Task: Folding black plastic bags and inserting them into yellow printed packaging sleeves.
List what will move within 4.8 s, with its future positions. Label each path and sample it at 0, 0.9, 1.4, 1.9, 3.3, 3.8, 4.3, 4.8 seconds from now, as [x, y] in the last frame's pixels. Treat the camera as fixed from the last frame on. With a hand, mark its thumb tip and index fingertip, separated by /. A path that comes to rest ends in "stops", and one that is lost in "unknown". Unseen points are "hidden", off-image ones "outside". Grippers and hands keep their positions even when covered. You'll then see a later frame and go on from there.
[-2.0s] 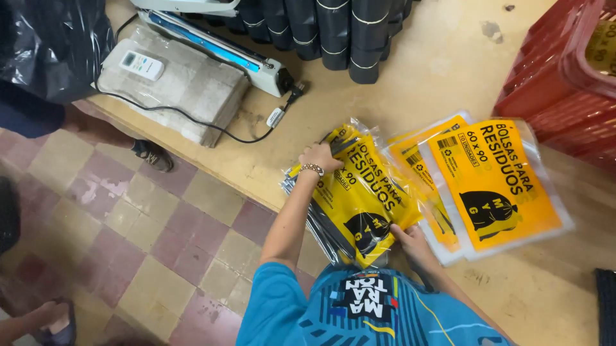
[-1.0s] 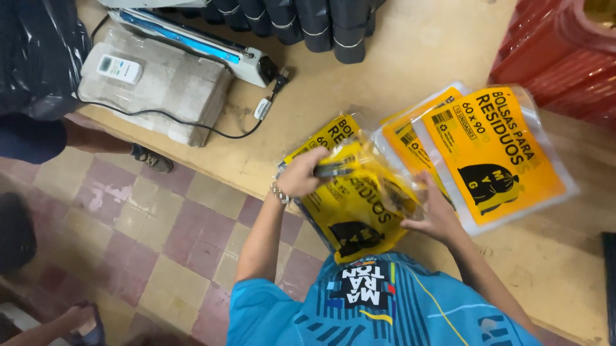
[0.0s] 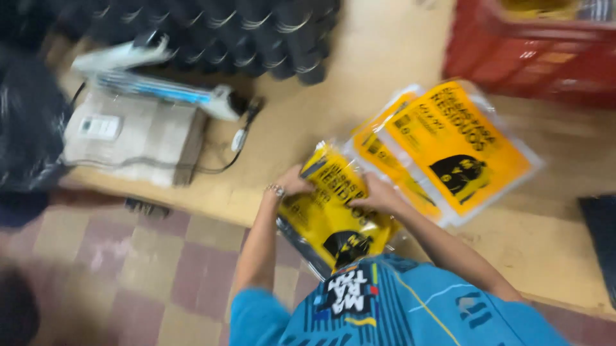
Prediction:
stack of filled yellow packages: [335, 211] [339, 224] [524, 86] outside stops
folded black plastic bag: hidden outside outside outside outside [539, 237] [554, 222] [538, 233]
yellow printed packaging sleeve: [457, 146] [457, 146] [457, 146] [457, 146] [431, 142] [428, 137] [430, 141] [435, 142]
left hand: [321, 189]/[315, 172] [364, 237]/[325, 209] [495, 87]/[473, 61] outside [445, 186]/[430, 162] [493, 206]/[486, 195] [452, 188]/[448, 174] [461, 175]/[457, 179]
right hand: [348, 204]/[362, 175] [368, 235]/[349, 214] outside outside outside [497, 254]/[492, 233] [580, 222]/[580, 222] [569, 228]/[566, 222]

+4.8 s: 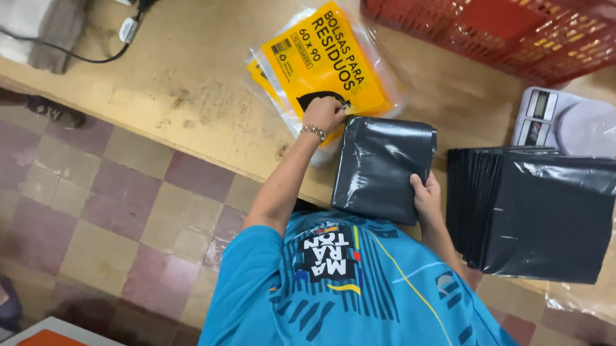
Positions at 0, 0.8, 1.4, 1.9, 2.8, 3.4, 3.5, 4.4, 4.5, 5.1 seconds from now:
folded black plastic bag: [383, 169] [342, 153] [344, 177] [301, 160] [196, 125] stops
yellow printed packaging sleeve: [325, 72] [315, 63] [333, 126] [339, 152] [230, 99] stops
folded black plastic bag: [551, 219] [551, 219] [551, 219] [551, 219] [551, 219] [551, 219] [551, 219] [563, 213] [564, 213] [473, 179]
yellow printed packaging sleeve: hidden hidden hidden [352, 101] [354, 95] [360, 69] [339, 40] [353, 75] [355, 70] [360, 75]
left hand: [342, 110]/[340, 115] [310, 128]/[304, 111] [301, 179]/[299, 172] [326, 185]/[320, 161] [321, 148]/[322, 131] [344, 82]/[325, 87] [309, 52]/[305, 54] [351, 137]/[343, 128] [351, 135]/[343, 127] [355, 133]/[347, 124]
right hand: [414, 172]/[415, 166] [377, 95]/[385, 94] [381, 151]/[380, 158] [349, 180]/[344, 196] [489, 199]/[530, 185] [508, 220]/[527, 199] [504, 221]/[528, 199] [510, 212]/[518, 204] [506, 207]/[514, 203] [422, 187]/[422, 192]

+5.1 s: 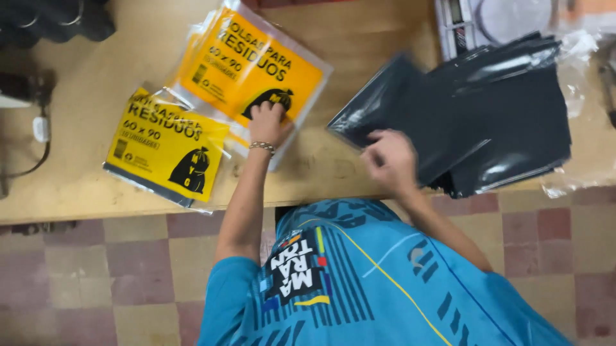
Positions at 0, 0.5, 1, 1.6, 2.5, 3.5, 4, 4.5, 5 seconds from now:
folded black plastic bag: [409, 120] [340, 153] [343, 151] [350, 137] [299, 143] [323, 176] [281, 162] [81, 191] [123, 187]
yellow printed packaging sleeve: [265, 69] [240, 69] [230, 74] [245, 72] [230, 77] [289, 126] [291, 144] [98, 142] [140, 150]
left hand: [293, 124]/[281, 119] [261, 89]/[263, 92] [278, 116]/[275, 120] [283, 112]/[285, 116] [247, 156]/[237, 149] [285, 205]/[281, 193] [263, 167]/[249, 153] [134, 164]/[137, 162] [261, 150]/[252, 139]
right hand: [367, 150]/[368, 155] [358, 148]/[370, 113] [359, 143]/[365, 124] [377, 127]/[379, 123] [295, 79]/[300, 78] [353, 156]/[355, 165] [326, 168]/[323, 191] [439, 138]/[467, 119] [435, 148]/[459, 118]

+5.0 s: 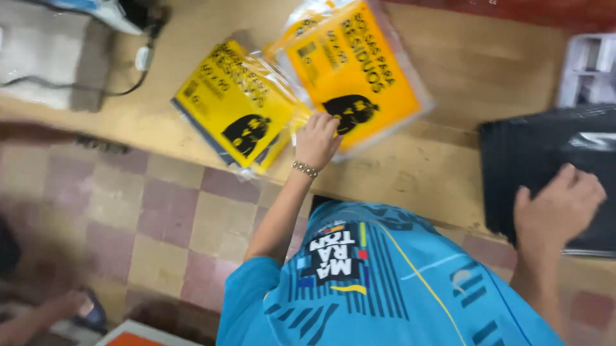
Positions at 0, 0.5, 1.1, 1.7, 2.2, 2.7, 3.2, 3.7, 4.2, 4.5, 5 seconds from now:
folded black plastic bag: [563, 168] [605, 181] [410, 170] [417, 174] [477, 152] [418, 156] [378, 155] [371, 155] [373, 190] [374, 171] [350, 129]
yellow printed packaging sleeve: [354, 75] [358, 70] [353, 68] [355, 17] [355, 64] [353, 59] [347, 56] [346, 64] [371, 135] [386, 152] [328, 111]
left hand: [337, 138]/[333, 125] [369, 138]/[363, 123] [366, 122]/[362, 121] [354, 75]/[348, 82] [378, 117]/[372, 108] [382, 107]/[375, 105] [357, 117]/[360, 111] [321, 137]/[323, 127] [332, 203]/[336, 195] [364, 214]/[345, 170] [278, 129]/[271, 122]
right hand: [526, 192]/[569, 170] [522, 173]/[524, 172] [432, 172]/[457, 143] [444, 169]/[446, 158] [513, 169]/[518, 154] [450, 162]/[451, 156] [416, 111]/[426, 106] [409, 98]/[406, 100] [421, 186]/[419, 192] [445, 168]/[439, 178] [493, 164]/[514, 147]

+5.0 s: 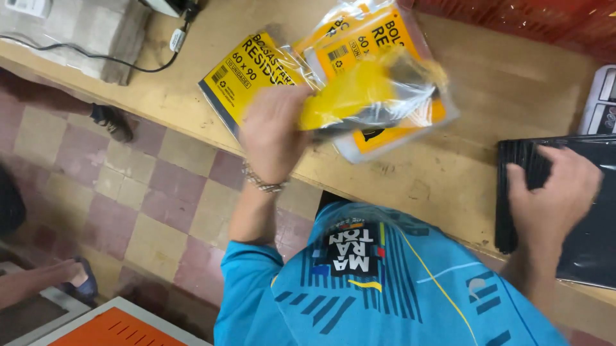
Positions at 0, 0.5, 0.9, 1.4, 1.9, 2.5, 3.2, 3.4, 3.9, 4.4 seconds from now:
folded black plastic bag: [380, 113] [219, 117] [219, 122] stops
yellow printed packaging sleeve: [361, 94] [257, 84] [246, 92] stops
folded black plastic bag: [589, 221] [589, 221] [491, 158] [428, 173] [433, 181] [473, 171] [452, 158] [447, 157] [400, 155] [398, 142]
yellow printed packaging sleeve: [371, 46] [371, 46] [401, 63] [389, 68] [387, 70] [403, 40] [379, 56] [377, 56] [377, 52] [370, 47]
left hand: [312, 103]/[307, 93] [274, 120]/[271, 108] [367, 131]/[372, 117] [387, 140]/[386, 116] [387, 126]/[387, 123] [395, 105]/[393, 108] [399, 105]/[398, 106] [396, 100]/[395, 101] [401, 114]/[399, 110] [354, 116]/[346, 113]
right hand: [515, 169]/[539, 154] [574, 201]/[580, 193] [438, 183]/[434, 175] [435, 173]/[464, 144] [450, 181]/[458, 168] [500, 170]/[503, 162] [477, 168]/[481, 154] [470, 164]/[476, 151] [425, 138]/[429, 126] [436, 77]/[445, 78]

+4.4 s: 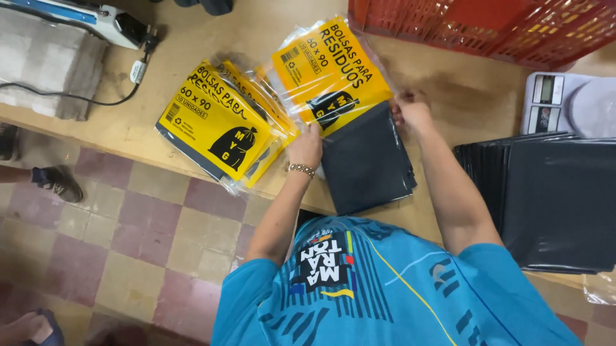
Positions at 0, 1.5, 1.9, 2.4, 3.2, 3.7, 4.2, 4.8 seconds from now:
folded black plastic bag: [366, 161] [333, 136] [286, 161] [183, 149] [191, 148] stops
yellow printed packaging sleeve: [329, 77] [374, 150] [287, 124] [212, 108] [220, 118] stops
folded black plastic bag: [563, 204] [563, 204] [563, 204] [563, 204] [556, 212] [403, 197] [430, 166] [424, 168]
yellow printed packaging sleeve: hidden [332, 103] [332, 103] [332, 103] [349, 99] [343, 102] [337, 97] [343, 89]
left hand: [322, 139]/[315, 137] [358, 205]/[354, 171] [234, 148]/[236, 141] [237, 135]/[237, 131] [360, 153]/[365, 157] [381, 169]/[387, 158] [357, 145]/[355, 131] [356, 145]/[359, 136]
right hand: [395, 97]/[402, 97] [398, 185]/[390, 193] [496, 194]/[533, 178] [514, 204]/[529, 185] [479, 203]/[476, 172] [411, 178]/[425, 152] [454, 165]/[457, 157] [453, 179]/[453, 167]

